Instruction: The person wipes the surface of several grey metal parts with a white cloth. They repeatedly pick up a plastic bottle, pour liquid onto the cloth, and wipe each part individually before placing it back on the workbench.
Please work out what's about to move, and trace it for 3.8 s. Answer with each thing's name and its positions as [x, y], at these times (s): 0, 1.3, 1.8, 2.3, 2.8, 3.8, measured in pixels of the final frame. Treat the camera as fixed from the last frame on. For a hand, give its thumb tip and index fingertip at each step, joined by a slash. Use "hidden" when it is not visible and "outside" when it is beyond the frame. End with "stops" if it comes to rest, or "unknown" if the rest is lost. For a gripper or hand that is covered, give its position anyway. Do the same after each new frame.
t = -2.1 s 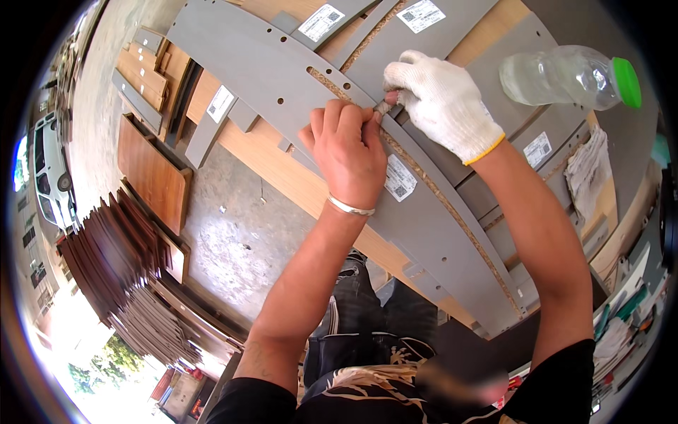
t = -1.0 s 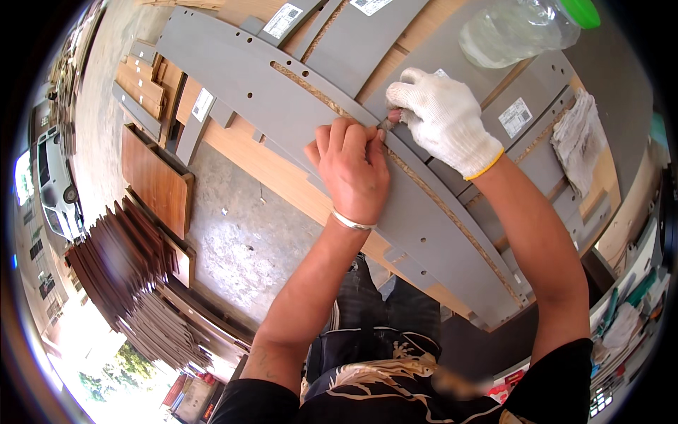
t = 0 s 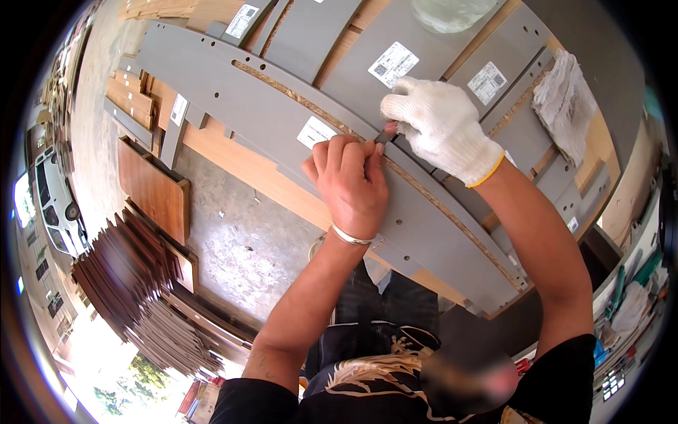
small metal scraper blade: [385, 137] [434, 184] [462, 208] [486, 233] [487, 236] [506, 259]
left hand: [375, 148]/[373, 150] [425, 192]/[423, 193] [452, 214]/[453, 215] [475, 238]/[477, 240] [479, 240]/[478, 243] [499, 264]/[498, 267]
right hand: [397, 120]/[400, 120] [448, 168]/[448, 170] [476, 198]/[480, 200] [498, 223]/[502, 224] [501, 229]/[505, 230] [514, 254]/[517, 254]

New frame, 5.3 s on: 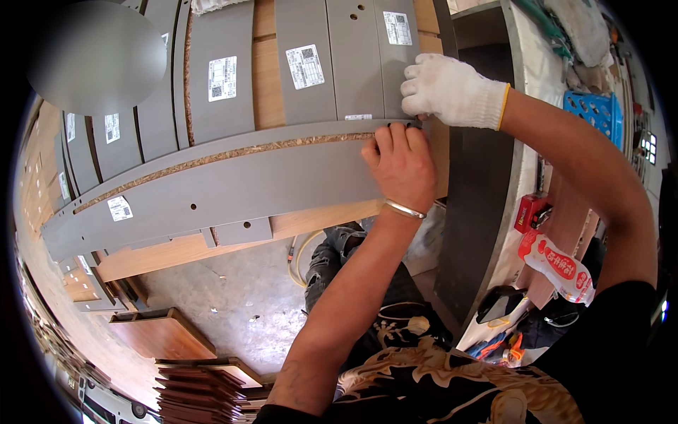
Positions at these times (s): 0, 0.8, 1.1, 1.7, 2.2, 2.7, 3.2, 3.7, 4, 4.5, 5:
small metal scraper blade: [417, 122] [424, 56] [381, 65] [267, 95] [73, 176] [56, 216] [52, 219] [39, 192] [52, 211] [53, 217] [56, 216]
left hand: [420, 135]/[415, 138] [348, 172]/[320, 132] [179, 185]/[146, 171] [105, 197]/[85, 196] [89, 218]/[75, 208] [58, 225]/[54, 226] [52, 224]/[53, 227] [59, 212]/[51, 214] [54, 233]/[47, 237] [54, 225]/[53, 227] [57, 222]/[56, 227]
right hand: [424, 110]/[425, 110] [446, 57]/[446, 50] [401, 74]/[393, 61] [274, 107]/[270, 90] [73, 176]/[74, 174] [53, 203]/[56, 201] [48, 212]/[50, 207] [39, 187]/[44, 185] [48, 201]/[52, 198] [50, 209]/[52, 206] [54, 207]/[57, 205]

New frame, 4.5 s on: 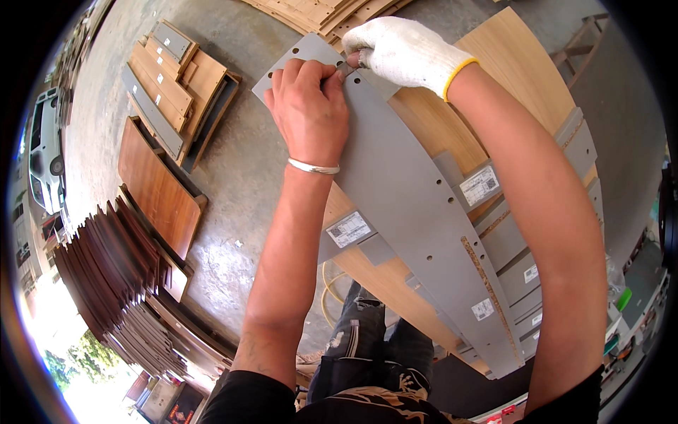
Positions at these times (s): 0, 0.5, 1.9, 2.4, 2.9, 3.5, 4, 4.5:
small metal scraper blade: [347, 67] [364, 89] [413, 140] [445, 184] [446, 189] [459, 202] [490, 245] [536, 298]
left hand: [336, 75]/[332, 76] [357, 98]/[353, 101] [406, 149]/[403, 152] [431, 191]/[433, 193] [434, 195]/[434, 200] [443, 207]/[444, 210] [469, 245]/[474, 240] [449, 224]/[456, 193]
right hand: [359, 55]/[359, 54] [379, 78]/[376, 79] [431, 127]/[426, 129] [456, 166]/[452, 169] [459, 177]/[457, 178] [470, 191]/[465, 190] [495, 228]/[498, 227] [527, 295]/[523, 293]

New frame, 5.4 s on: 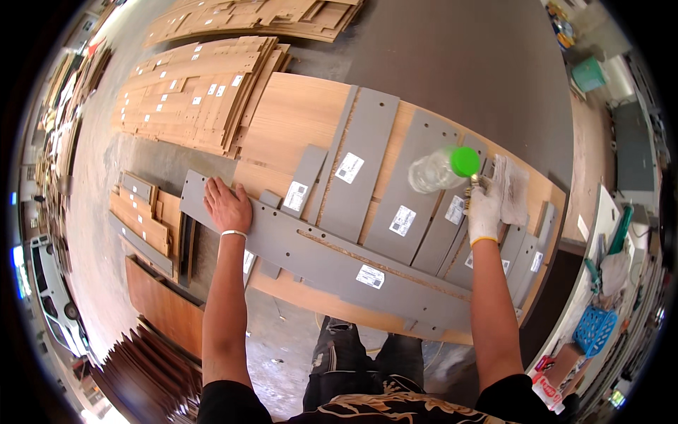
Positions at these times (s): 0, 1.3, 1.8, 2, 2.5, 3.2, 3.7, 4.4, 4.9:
white wiping cloth: [512, 191] [474, 292] [514, 321] [479, 319] [461, 308] [445, 290] [489, 345] [435, 284] [508, 314]
clear plastic bottle with green cap: [442, 170] [442, 170] [442, 170] [435, 163] [473, 276] [447, 235] [442, 169] stops
left hand: [238, 185]/[215, 177] [231, 182]/[213, 170] [360, 197]/[354, 153] [425, 183]/[409, 130] [438, 238]/[461, 234] [415, 223]/[431, 205] [374, 197]/[371, 165] [342, 260]/[343, 229] [339, 259]/[341, 227]
right hand: [474, 187]/[475, 178] [508, 298]/[491, 269] [523, 351]/[528, 315] [495, 335]/[491, 314] [468, 316]/[467, 299] [461, 299]/[455, 275] [475, 343]/[487, 338] [425, 293]/[435, 278] [482, 303]/[498, 297]

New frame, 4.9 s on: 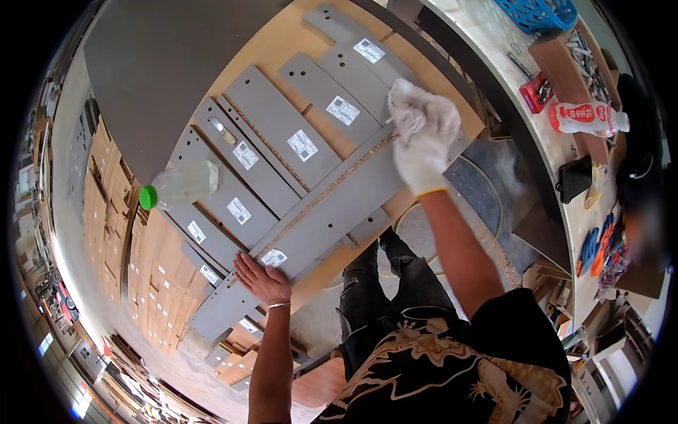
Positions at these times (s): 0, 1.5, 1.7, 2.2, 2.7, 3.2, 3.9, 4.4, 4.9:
white wiping cloth: [423, 113] [338, 172] [263, 245] [295, 205] [211, 291] [201, 300] [208, 303] [200, 311] [195, 310]
left hand: [268, 265]/[242, 253] [306, 270]/[283, 257] [320, 269]/[303, 251] [323, 260]/[297, 246] [320, 254]/[316, 233] [318, 248]/[312, 230] [334, 242]/[325, 222] [334, 243]/[326, 223] [354, 232]/[346, 217]
right hand: [385, 143]/[389, 119] [338, 205]/[327, 190] [271, 266]/[257, 248] [313, 230]/[292, 217] [225, 302]/[211, 295] [214, 307]/[200, 300] [224, 311]/[205, 308] [215, 319]/[199, 317] [205, 311]/[191, 306]

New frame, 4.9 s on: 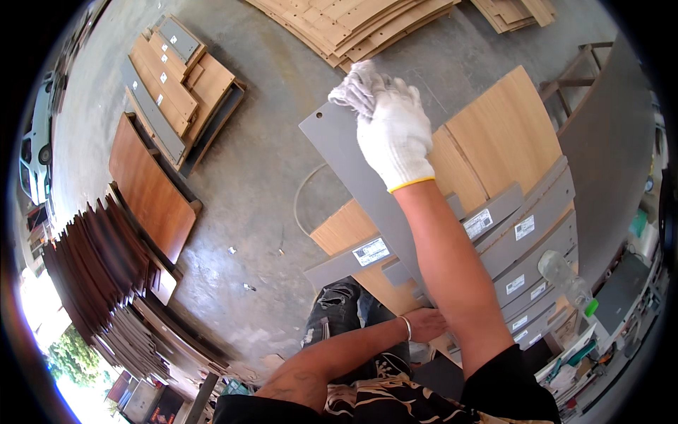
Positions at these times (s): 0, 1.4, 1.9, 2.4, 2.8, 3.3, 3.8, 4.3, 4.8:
white wiping cloth: [366, 90] [382, 152] [378, 136] [444, 230] [347, 91] [343, 89] [361, 98] [345, 107] [366, 166]
left hand: [442, 328]/[453, 320] [442, 325]/[456, 310] [443, 325]/[462, 311] [435, 310]/[453, 301] [443, 328]/[458, 320] [445, 331]/[462, 318] [449, 330]/[467, 318] [443, 328]/[461, 316] [439, 327]/[452, 318]
right hand: [368, 121]/[377, 86] [347, 167]/[363, 125] [360, 145]/[378, 110] [429, 249]/[442, 217] [343, 111]/[358, 77] [349, 116]/[359, 79] [363, 122]/[368, 84] [333, 147]/[325, 108] [354, 202]/[343, 168]

